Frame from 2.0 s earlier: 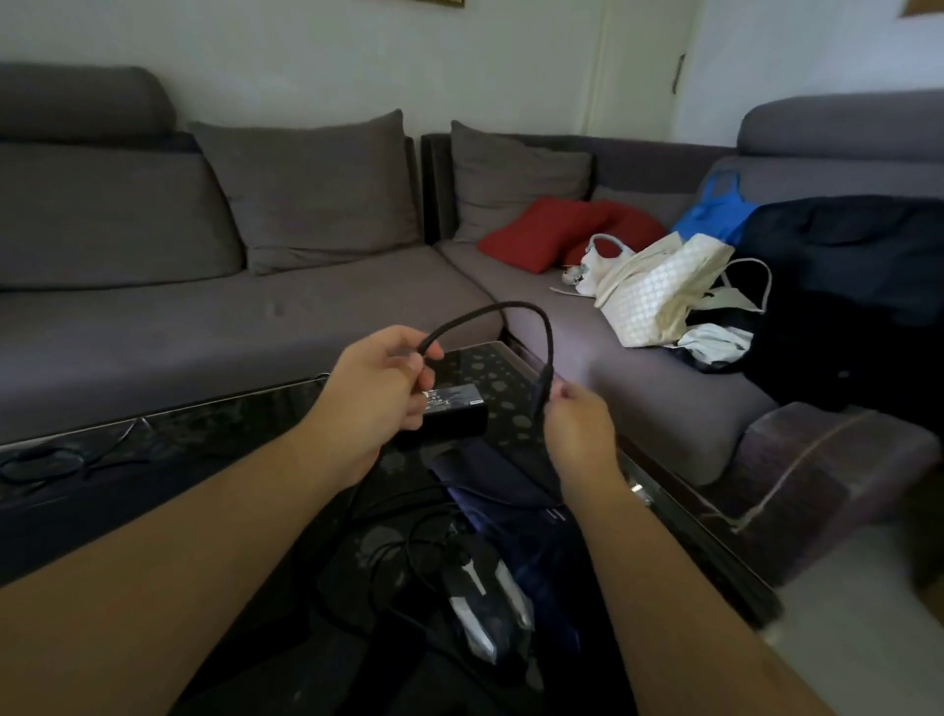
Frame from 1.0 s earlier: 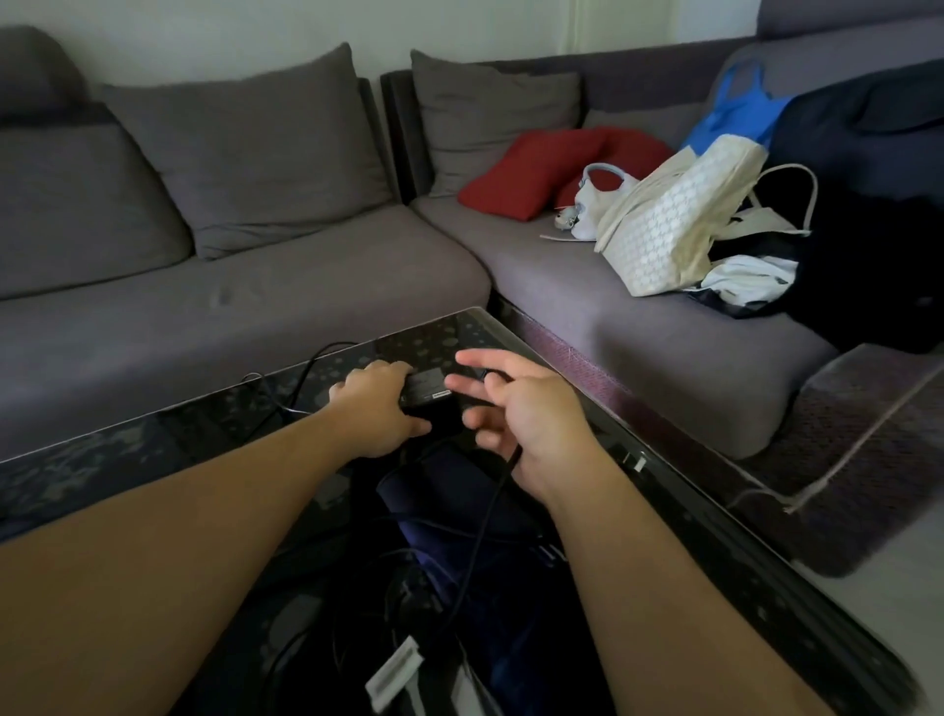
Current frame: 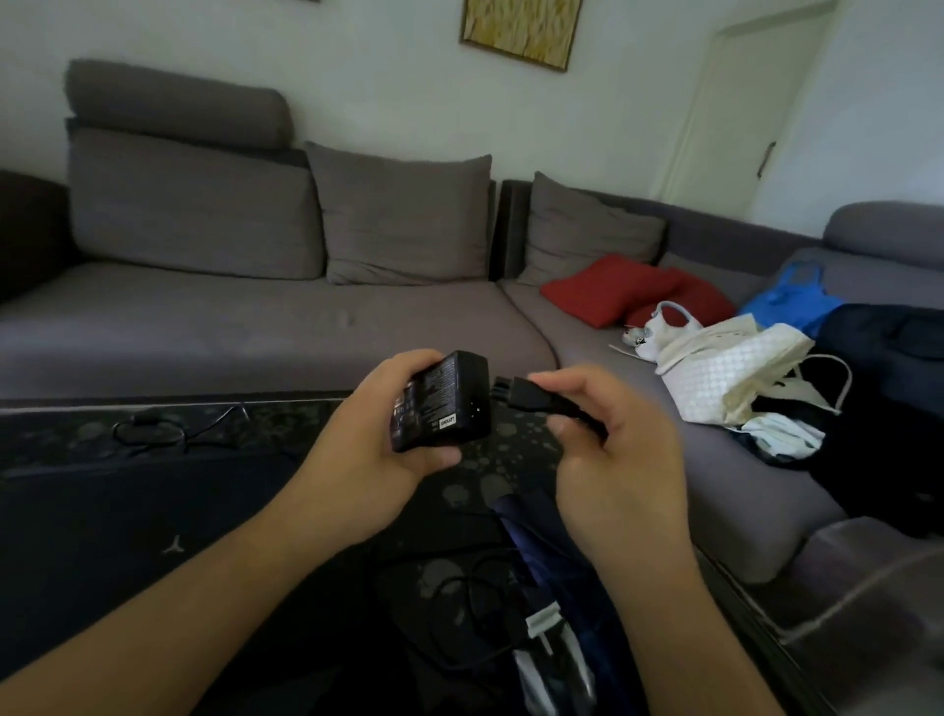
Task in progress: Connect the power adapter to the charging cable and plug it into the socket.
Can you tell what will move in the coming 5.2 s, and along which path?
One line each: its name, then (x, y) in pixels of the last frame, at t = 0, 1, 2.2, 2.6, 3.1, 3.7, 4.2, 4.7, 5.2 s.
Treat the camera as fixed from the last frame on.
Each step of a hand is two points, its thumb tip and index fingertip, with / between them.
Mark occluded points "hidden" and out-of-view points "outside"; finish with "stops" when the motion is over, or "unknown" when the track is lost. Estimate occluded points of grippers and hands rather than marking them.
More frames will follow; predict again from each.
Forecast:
black power cord: (538, 626) (535, 693) (562, 661) (568, 666) (609, 602) (575, 510) (592, 535) (720, 584) outside
black power adapter brick: (441, 402) (449, 425) (461, 451) (470, 463) (476, 413) (491, 444) (473, 453) stops
left hand: (459, 458)/(450, 360) (449, 474)/(458, 386) (469, 502)/(480, 419) (473, 513)/(481, 435) (480, 452)/(478, 399) (501, 464)/(492, 416) (612, 566)/(594, 523) (699, 539)/(732, 538) outside
right hand: (559, 426)/(526, 392) (553, 437)/(551, 479) (555, 462)/(520, 431) (558, 467)/(524, 440) (608, 486)/(601, 482) (597, 461)/(591, 458) (673, 579)/(664, 563) (820, 624)/(823, 631) outside

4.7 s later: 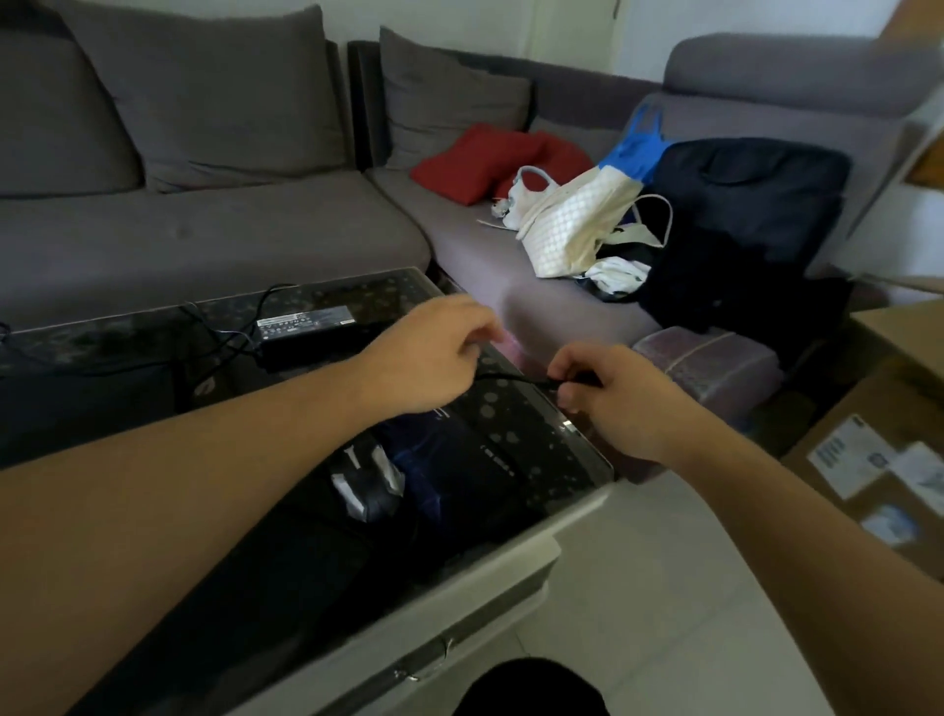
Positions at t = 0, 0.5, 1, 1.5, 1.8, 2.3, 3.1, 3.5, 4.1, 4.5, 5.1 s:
black power cord: (487, 378) (572, 444) (630, 470) (600, 502) (579, 547) (504, 584) (600, 610) (598, 596) (553, 580) (548, 574) (569, 585)
left hand: (468, 346)/(500, 341) (818, 497)/(779, 530) (792, 537)/(811, 559) (836, 575)/(842, 607) (795, 665)/(789, 680) outside (905, 690)/outside (887, 638)/(893, 711) (847, 622)/(849, 705) (829, 625)/(824, 694) (859, 629)/(865, 697)
right hand: (561, 390)/(555, 392) (777, 520)/(809, 482) outside (838, 626)/(848, 530) outside outside outside outside (871, 714)/(914, 623) outside/(899, 631) (895, 714)/(938, 630)

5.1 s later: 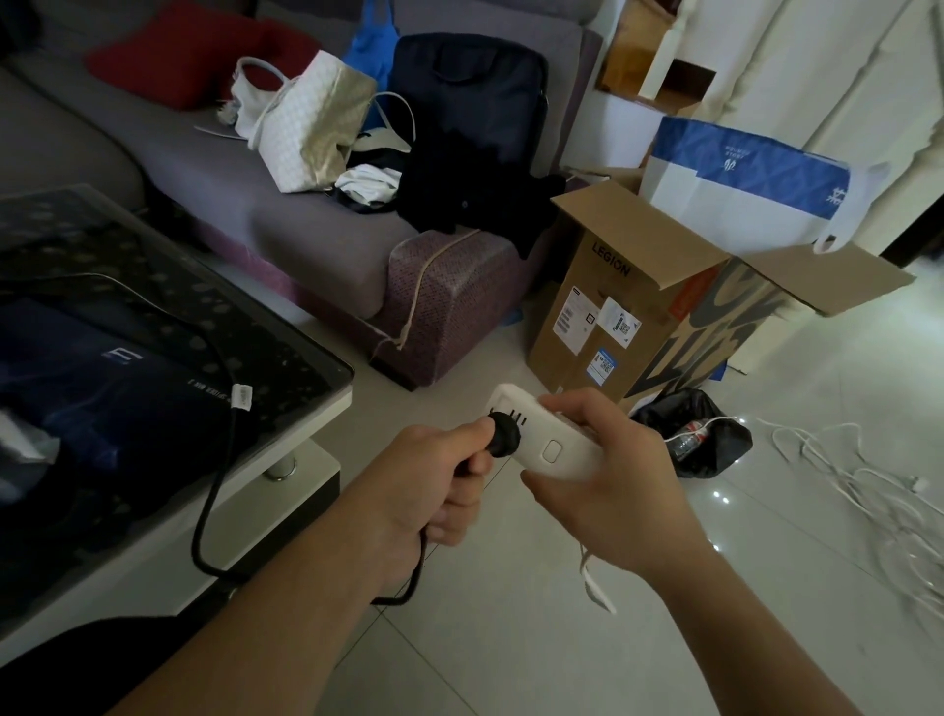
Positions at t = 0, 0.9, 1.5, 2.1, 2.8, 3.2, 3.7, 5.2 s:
black power cord: (218, 480) (221, 482) (209, 487) (228, 475) (286, 467) (276, 482) (274, 482) (319, 437)
white power strip: (540, 435) (552, 449) (549, 471) (528, 455) (508, 446) (491, 450) (489, 455) (564, 450)
left hand: (492, 428)/(482, 474) (512, 453)/(510, 511) (520, 442)/(526, 441) (522, 441)/(507, 438) (481, 412)/(500, 423) (472, 416)/(486, 427) (473, 422)/(483, 439) (474, 472)/(470, 469)
right hand: (527, 480)/(543, 410) (516, 465)/(529, 417) (539, 452)/(515, 426) (534, 444)/(533, 425) (544, 440)/(551, 444) (526, 454)/(530, 460) (524, 450)/(525, 460) (587, 428)/(589, 431)

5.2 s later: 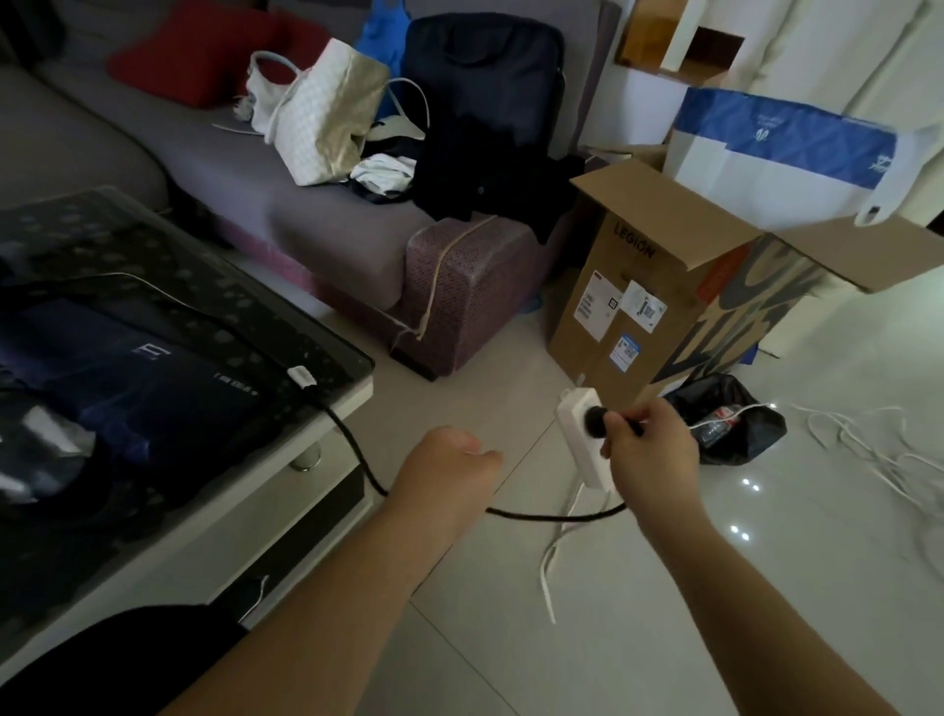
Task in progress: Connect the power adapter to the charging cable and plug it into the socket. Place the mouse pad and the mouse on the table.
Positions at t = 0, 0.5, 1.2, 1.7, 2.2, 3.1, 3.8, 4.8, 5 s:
black power cord: (342, 428) (390, 393) (400, 390) (376, 365) (290, 298) (224, 234) (133, 245) stops
white power strip: (588, 438) (552, 473) (518, 506) (495, 491) stops
blue spider-print mouse pad: (133, 387) (133, 387) (133, 387) (133, 387) (133, 387) (133, 387) (118, 377) outside (85, 443)
black and silver wired mouse: (41, 450) (41, 450) (41, 450) (41, 450) (41, 450) (41, 450) (41, 450) outside outside
left hand: (497, 462)/(493, 458) (515, 499)/(514, 487) (479, 480)/(486, 464) (417, 397)/(420, 396) (221, 335)/(222, 337) (172, 245)/(171, 222) outside outside outside
right hand: (613, 415)/(615, 419) (548, 452)/(540, 442) (507, 486)/(505, 471) (425, 387)/(423, 368) (320, 315)/(324, 307) (274, 275)/(280, 285) (118, 410)/(192, 352) outside (193, 364)/(188, 346)

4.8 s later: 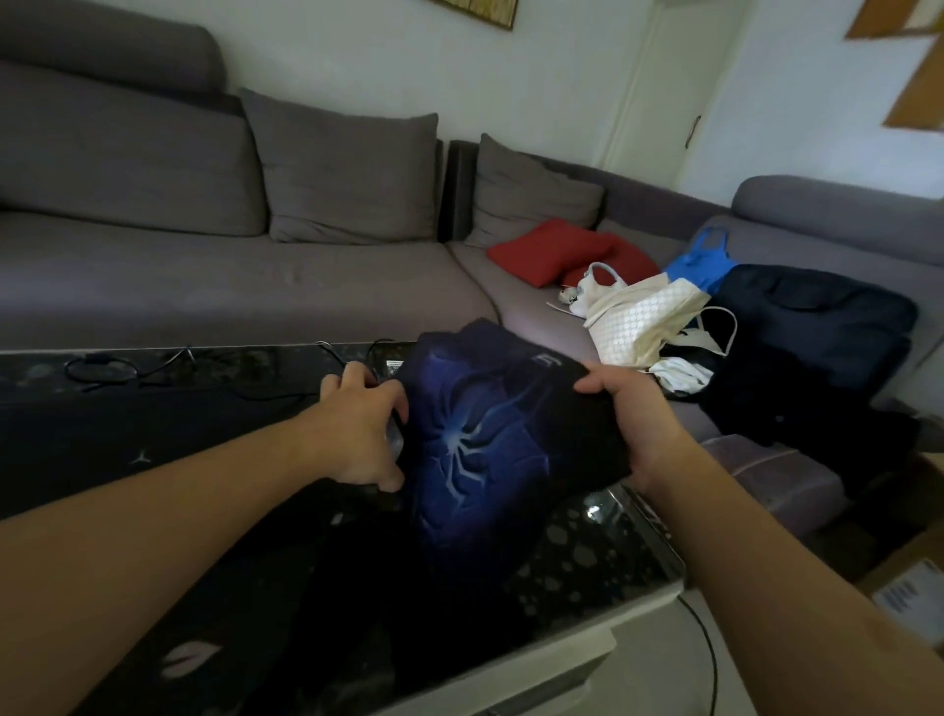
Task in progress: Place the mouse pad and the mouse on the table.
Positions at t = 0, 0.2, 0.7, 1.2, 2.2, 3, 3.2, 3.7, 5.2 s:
blue spider-print mouse pad: (494, 450) (496, 541) (511, 530) (513, 539) (492, 520) (482, 526) stops
black and silver wired mouse: (383, 438) (386, 453) (415, 464) (421, 473) (415, 472) (455, 431) (432, 445) (402, 431) (545, 509)
left hand: (395, 492)/(404, 417) (398, 509)/(409, 439) (427, 513)/(440, 449) (428, 525)/(444, 459) (424, 518)/(440, 453) (478, 489)/(443, 360) (424, 419)/(400, 388) (392, 449)/(392, 412) (377, 430)/(410, 409)
right hand: (570, 399)/(543, 390) (574, 514)/(582, 502) (592, 515)/(579, 508) (567, 514)/(575, 494) (535, 457)/(573, 433) (433, 423)/(423, 416) (432, 416)/(419, 417) (390, 429)/(415, 397) (498, 492)/(526, 453)

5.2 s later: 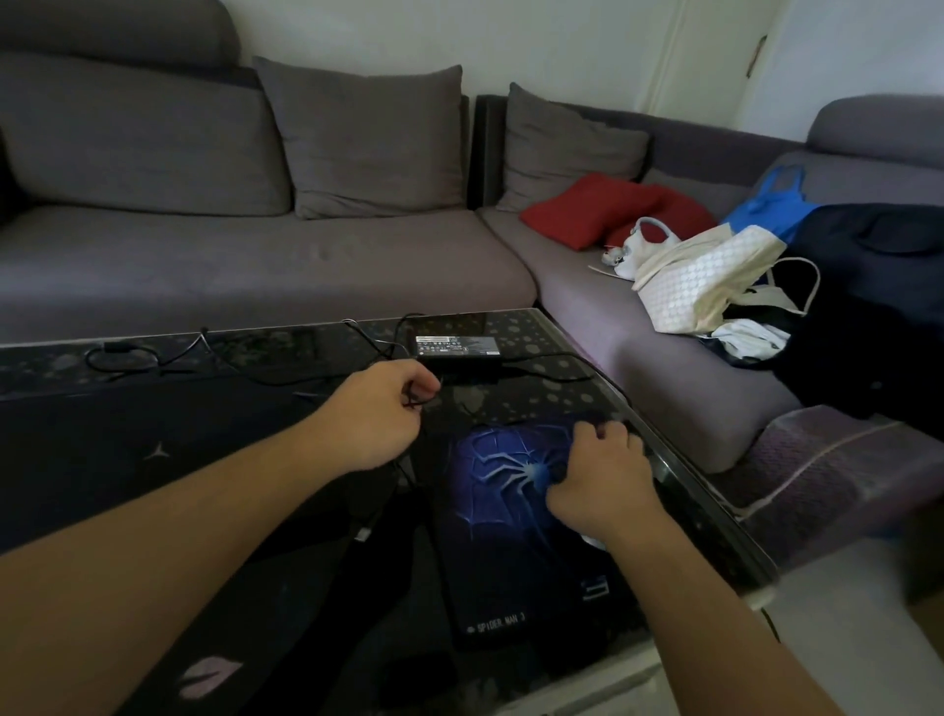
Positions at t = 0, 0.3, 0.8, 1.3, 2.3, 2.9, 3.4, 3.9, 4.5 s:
left hand: (404, 416)/(441, 391) (441, 444)/(480, 402) (416, 361)/(427, 378) (372, 343)/(379, 362) (377, 324)/(391, 392) (426, 360)/(435, 419) (386, 415)/(405, 428) (376, 429)/(388, 408) (301, 380)/(306, 363)
right hand: (546, 483)/(577, 437) (470, 444)/(454, 382) (504, 453)/(485, 411) (493, 378)/(482, 409) (489, 334)/(491, 315) (360, 449)/(357, 438) (477, 386)/(464, 381) (379, 448)/(375, 418) (367, 409)/(360, 400)

